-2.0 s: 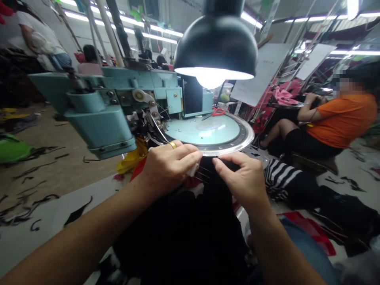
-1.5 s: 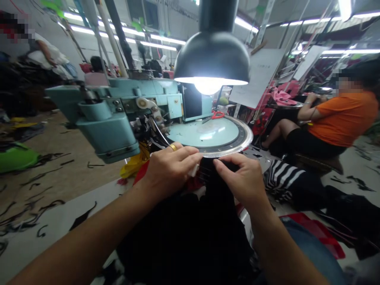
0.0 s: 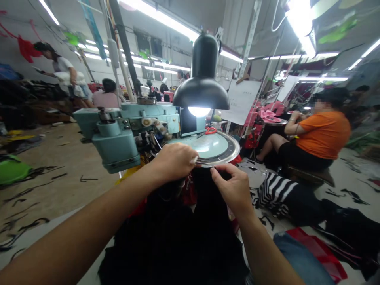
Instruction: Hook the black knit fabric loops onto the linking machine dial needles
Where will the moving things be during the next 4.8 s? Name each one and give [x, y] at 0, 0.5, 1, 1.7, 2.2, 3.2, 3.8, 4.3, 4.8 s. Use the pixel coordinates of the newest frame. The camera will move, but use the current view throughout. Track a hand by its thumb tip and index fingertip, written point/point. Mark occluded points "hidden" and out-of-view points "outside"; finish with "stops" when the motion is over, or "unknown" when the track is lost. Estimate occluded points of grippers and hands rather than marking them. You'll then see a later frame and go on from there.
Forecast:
black knit fabric panel: [196, 226] [195, 225] [196, 227] [201, 216] [209, 210] [213, 206] [221, 191] [221, 185] [224, 181]
white three-pronged transfer tool: [195, 160] [194, 158] [197, 158] [166, 162] [197, 179] [212, 176] [212, 149] [220, 148] [221, 147]
left hand: [198, 162]/[194, 164] [196, 162]/[194, 164] [195, 160]/[192, 164] [193, 161]/[178, 168] [205, 173]/[204, 184] [223, 167]/[222, 179] [224, 160]/[213, 158] [227, 155]/[218, 155] [230, 157]/[223, 156]
right hand: [214, 169]/[213, 170] [215, 170]/[213, 172] [215, 170]/[214, 169] [229, 180]/[230, 187] [214, 171]/[211, 168] [233, 163]/[233, 161] [248, 168]/[241, 170] [238, 154]/[238, 153] [245, 160]/[239, 163]

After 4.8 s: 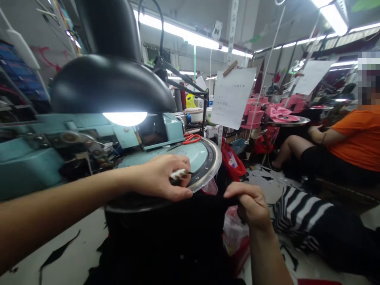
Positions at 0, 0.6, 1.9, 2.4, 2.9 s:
black knit fabric panel: [172, 241] [175, 231] [208, 197] [222, 184] [219, 179]
white three-pronged transfer tool: [179, 175] [188, 171] [206, 156] [206, 155] [207, 152]
left hand: [190, 195]/[180, 191] [196, 187]/[187, 188] [213, 164]/[206, 164] [216, 163]/[208, 163] [215, 158]/[208, 160]
right hand: [225, 194]/[217, 198] [216, 180]/[215, 180] [219, 183]/[223, 179] [236, 169]/[231, 173] [220, 155]/[219, 155]

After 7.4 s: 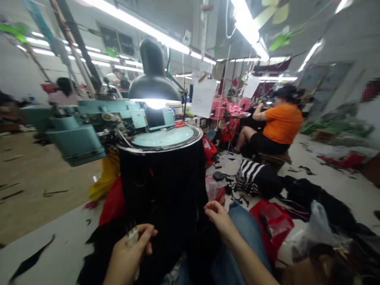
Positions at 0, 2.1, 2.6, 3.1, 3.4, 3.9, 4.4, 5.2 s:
black knit fabric panel: [166, 202] [151, 164] [160, 162] [151, 171] [139, 178] [136, 175] [134, 173] [134, 171]
white three-pronged transfer tool: [132, 236] hidden hidden [121, 161] [121, 168] [123, 168] [122, 170] [125, 168]
right hand: [200, 206]/[204, 208] [153, 176]/[150, 170] [162, 173]/[160, 168] [164, 167]/[159, 168] [161, 169]/[149, 167] [149, 164]/[146, 163] [150, 165]/[147, 163] [150, 161]/[147, 161]

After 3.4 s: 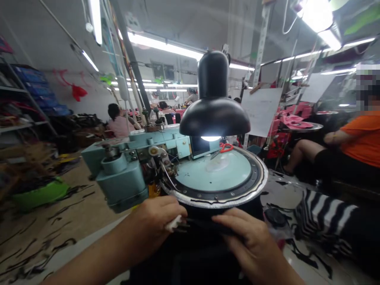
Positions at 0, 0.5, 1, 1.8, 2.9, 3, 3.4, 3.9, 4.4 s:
black knit fabric panel: [199, 249] [194, 245] [191, 241] [193, 239] [192, 269] [192, 269] [196, 268] [198, 263] [197, 264]
white three-pronged transfer tool: [175, 224] [178, 228] [176, 229] [180, 226] [183, 219] [182, 219] [186, 222] [186, 222] [189, 220]
left hand: [179, 217]/[186, 222] [184, 212]/[189, 212] [183, 215]/[189, 212] [183, 213]/[192, 204] [189, 209]/[194, 206] [189, 209]/[195, 207] [191, 211]/[197, 206] [193, 210]/[197, 207] [196, 218]/[196, 209]
right hand: [228, 234]/[209, 227] [209, 220]/[203, 215] [209, 220]/[205, 215] [209, 215]/[206, 215] [217, 222]/[216, 216] [218, 221]/[216, 216] [224, 216]/[223, 215] [221, 218]/[220, 217] [227, 212]/[226, 213]

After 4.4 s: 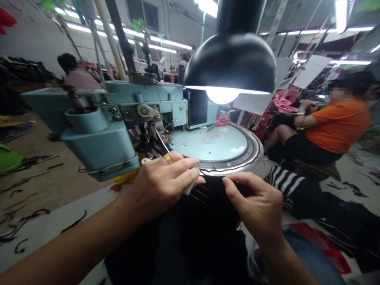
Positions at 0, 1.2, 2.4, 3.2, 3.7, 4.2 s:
black knit fabric panel: [199, 226] [202, 225] [217, 213] [242, 212] [237, 205] [250, 203]
white three-pronged transfer tool: [189, 188] [191, 184] [209, 183] [231, 185] [232, 177] [232, 183]
left hand: [196, 185]/[197, 177] [198, 179]/[202, 195] [220, 178]/[220, 193] [239, 180]/[238, 192] [241, 174]/[241, 185] [241, 176]/[241, 188]
right hand: [228, 180]/[226, 181] [224, 183]/[223, 185] [238, 207]/[241, 208] [267, 167]/[263, 173] [271, 195]/[261, 193] [280, 164]/[279, 179]

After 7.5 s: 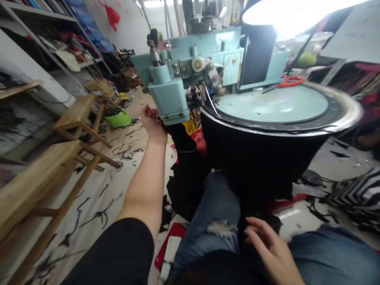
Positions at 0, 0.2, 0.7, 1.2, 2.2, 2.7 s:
black knit fabric panel: [258, 170] [258, 170] [258, 170] [267, 166] [293, 161] [344, 161]
white three-pronged transfer tool: hidden hidden [169, 166] [259, 162] [299, 151] [322, 101]
black knit fabric piece: [181, 146] [179, 166] [201, 173] stops
left hand: [144, 103]/[153, 104] [153, 146]/[158, 157] [180, 160]/[181, 169] [278, 168]/[263, 174] [332, 154]/[314, 162] [335, 126]/[315, 112]
right hand: [250, 231]/[246, 222] [253, 232]/[249, 225] [302, 169]/[298, 161] [296, 164]/[301, 172] [331, 149]/[324, 149] [351, 127]/[346, 124]

